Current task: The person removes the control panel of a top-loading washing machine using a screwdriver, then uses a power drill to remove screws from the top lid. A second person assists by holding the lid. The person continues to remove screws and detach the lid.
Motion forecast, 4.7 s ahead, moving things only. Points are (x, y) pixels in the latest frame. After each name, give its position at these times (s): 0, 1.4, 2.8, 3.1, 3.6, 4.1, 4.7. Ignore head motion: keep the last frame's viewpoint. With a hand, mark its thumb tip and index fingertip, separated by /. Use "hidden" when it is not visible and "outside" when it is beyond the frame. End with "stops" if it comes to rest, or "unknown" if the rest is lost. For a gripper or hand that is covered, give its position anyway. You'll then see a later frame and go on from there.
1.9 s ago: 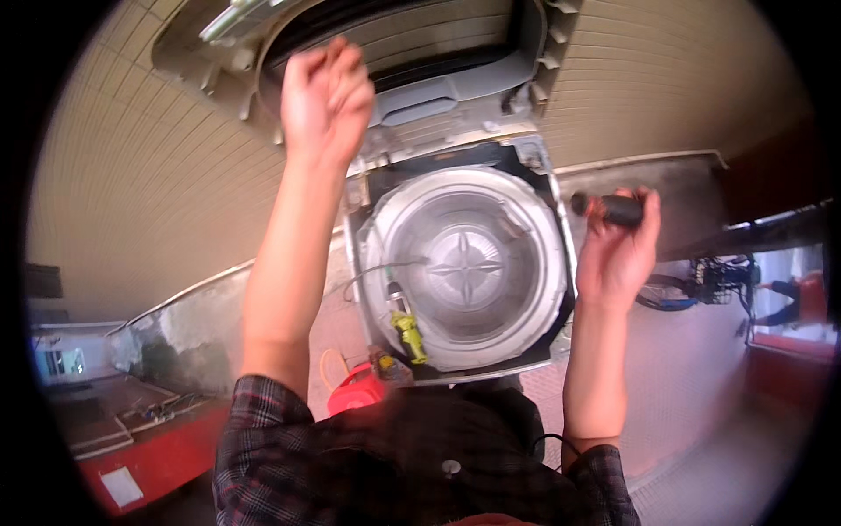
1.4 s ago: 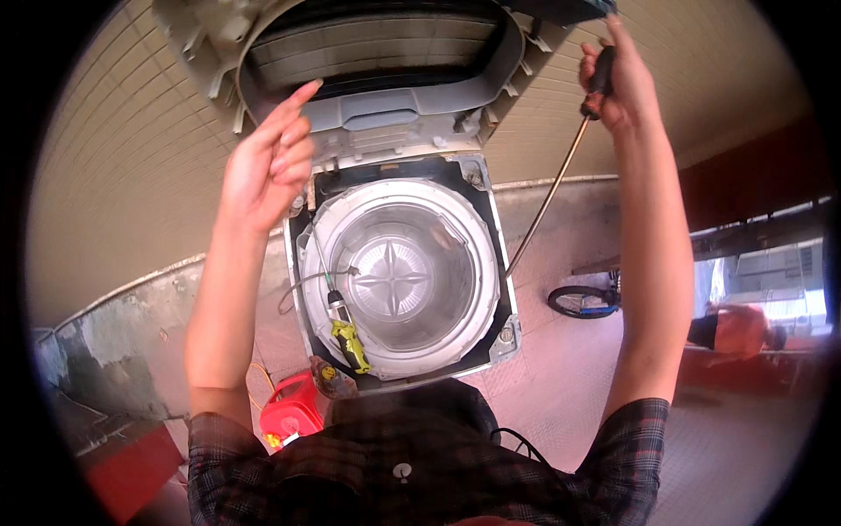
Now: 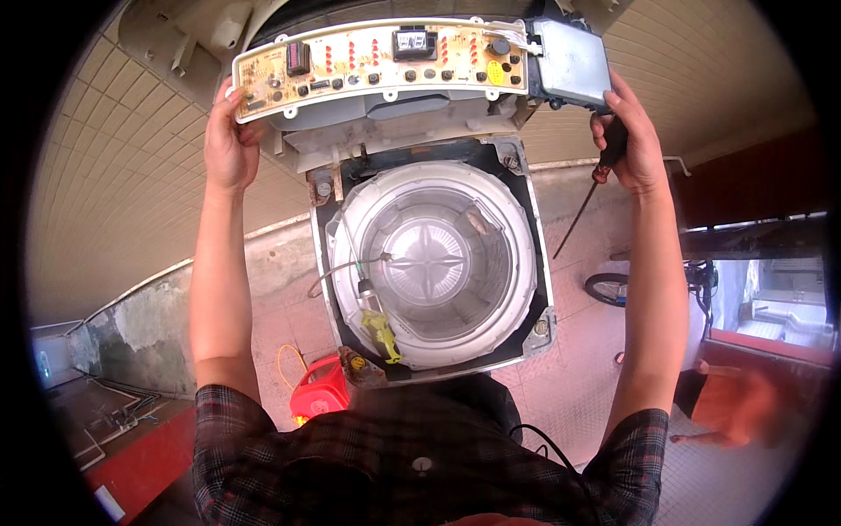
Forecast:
washing machine control panel circuit board: (414, 62) (426, 61) (435, 60) (436, 61) stops
left hand: (234, 92)/(250, 71) (246, 88)/(265, 88) (254, 91)/(271, 100) (258, 92)/(276, 103) (260, 97)/(276, 107) stops
right hand: (611, 93)/(599, 70) (539, 89)/(540, 46) (548, 82)/(556, 61) (548, 80)/(557, 64) (541, 91)/(520, 59) (504, 88)/(486, 61) (477, 100)/(449, 69)

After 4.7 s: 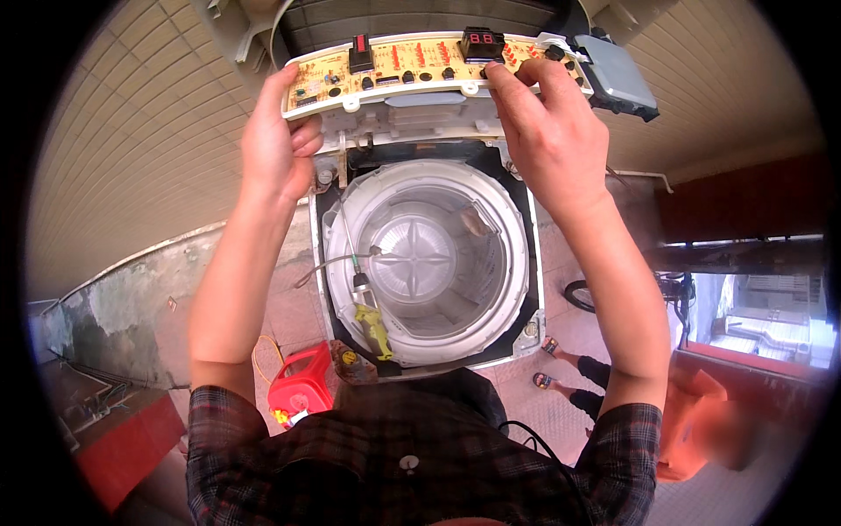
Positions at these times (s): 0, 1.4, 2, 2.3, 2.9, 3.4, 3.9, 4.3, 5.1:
left hand: (289, 69)/(305, 80) (295, 77)/(315, 85) (294, 81)/(311, 86) (290, 79)/(308, 85) (290, 82)/(307, 87) stops
right hand: (515, 105)/(496, 72) (416, 145)/(386, 103) (510, 123)/(545, 68) (571, 111)/(589, 72) (574, 110)/(583, 75) (585, 102)/(586, 57) (584, 107)/(574, 52) (584, 98)/(591, 48) (584, 111)/(550, 120)

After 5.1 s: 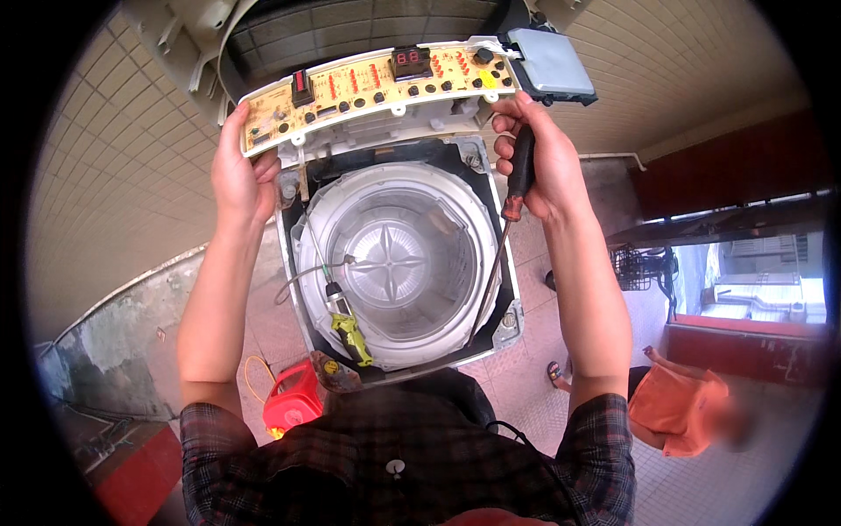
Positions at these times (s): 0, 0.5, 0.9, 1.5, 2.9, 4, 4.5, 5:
long screwdriver with black and red handle: (509, 224) (519, 204) (519, 185) (508, 217) (471, 196) (452, 224) (441, 233) (419, 242)
washing machine control panel circuit board: (405, 82) (397, 56) (390, 31) (404, 78) (422, 89) (421, 95) (420, 99) (413, 100)
left hand: (242, 109)/(259, 111) (228, 71)/(244, 79) (215, 57)/(231, 74) (231, 99)/(252, 95) (231, 116)/(259, 105) (245, 119)/(271, 115) (249, 120)/(278, 117) (255, 120)/(282, 119)
right hand: (526, 95)/(494, 109) (561, 65)/(532, 88) (563, 49)/(528, 67) (521, 93)/(490, 102) (523, 63)/(501, 76) (471, 89)/(467, 109) (453, 97)/(451, 120) (418, 101)/(420, 119)

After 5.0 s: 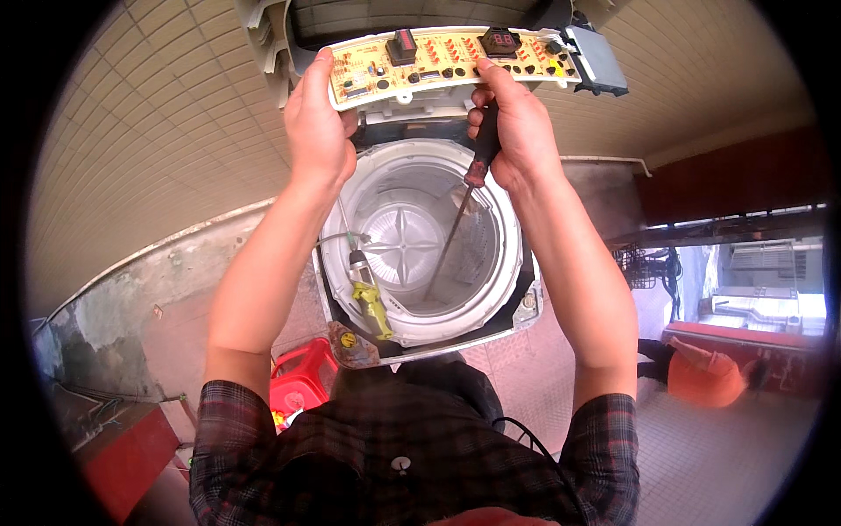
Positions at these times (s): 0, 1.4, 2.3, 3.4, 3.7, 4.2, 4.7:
long screwdriver with black and red handle: (469, 193) (541, 166) (583, 50) (579, 55) (544, 62) stops
washing machine control panel circuit board: (480, 59) (473, 43) outside outside outside outside outside
left hand: (322, 55)/(347, 59) (308, 32)/(329, 39) unknown
right hand: (484, 61)/(478, 80) (618, 83)/(582, 84) outside outside outside outside outside

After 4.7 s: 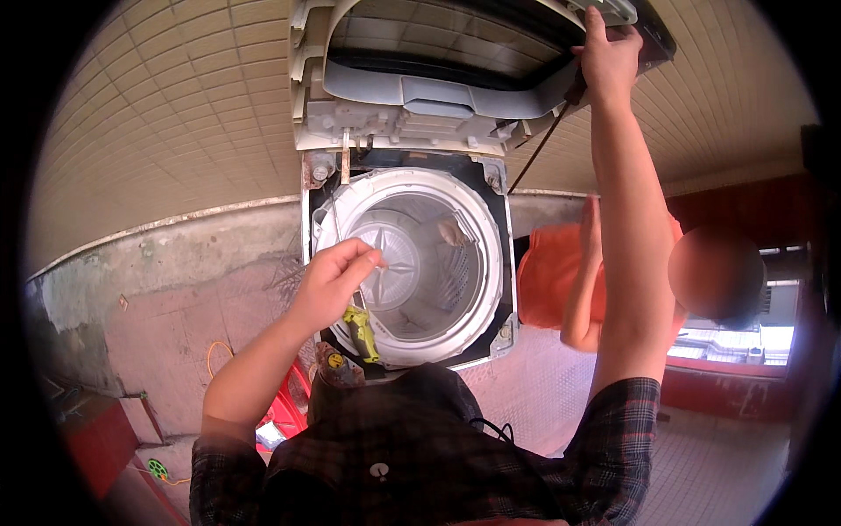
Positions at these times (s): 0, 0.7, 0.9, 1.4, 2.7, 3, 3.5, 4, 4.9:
long screwdriver with black and red handle: (560, 120) (543, 118) (538, 93) (537, 98) (452, 370) (472, 356) (511, 350) (530, 345) (526, 341)
washing machine control panel circuit board: (605, 9) outside outside outside hidden outside stops
left hand: (374, 258)/(381, 268) (392, 34)/(396, 36) outside outside (407, 383)/(415, 375) (423, 382)/(432, 382) (453, 345)/(457, 339) (452, 258)/(466, 263) (446, 249)/(455, 255)
right hand: (595, 6)/(622, 21) (582, 9)/(595, 15) outside/(588, 3) outside (512, 331)/(502, 336) (523, 352)/(508, 352) (548, 390)/(542, 361) (563, 386)/(562, 367) (561, 375)/(554, 357)

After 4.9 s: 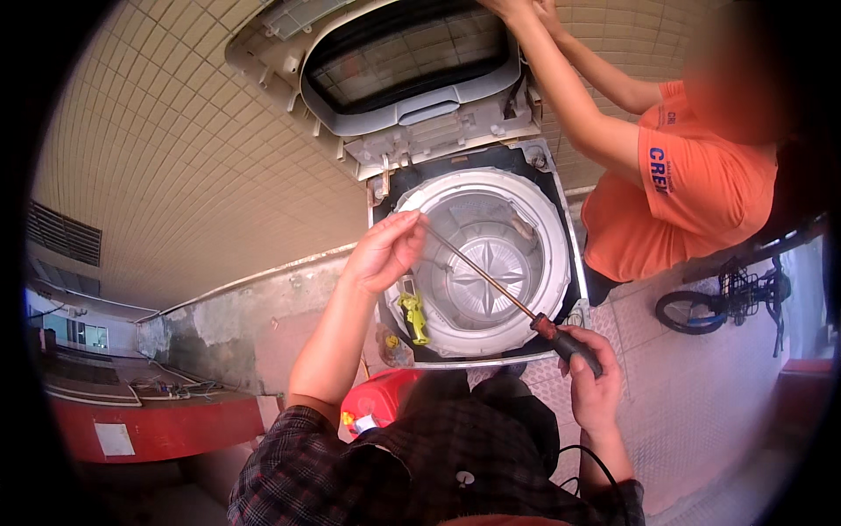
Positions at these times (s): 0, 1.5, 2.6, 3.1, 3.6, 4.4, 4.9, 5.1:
long screwdriver with black and red handle: (518, 304) (356, 5) outside hidden hidden (376, 410) (383, 430) (377, 432)
yellow-green power drill: (411, 310) hidden hidden hidden hidden (407, 302) (426, 321) (412, 345)
left hand: (408, 212)/(422, 217) outside outside unknown
right hand: (574, 355)/(573, 331) (367, 75)/(360, 29) (445, 14)/outside (434, 2)/outside unknown

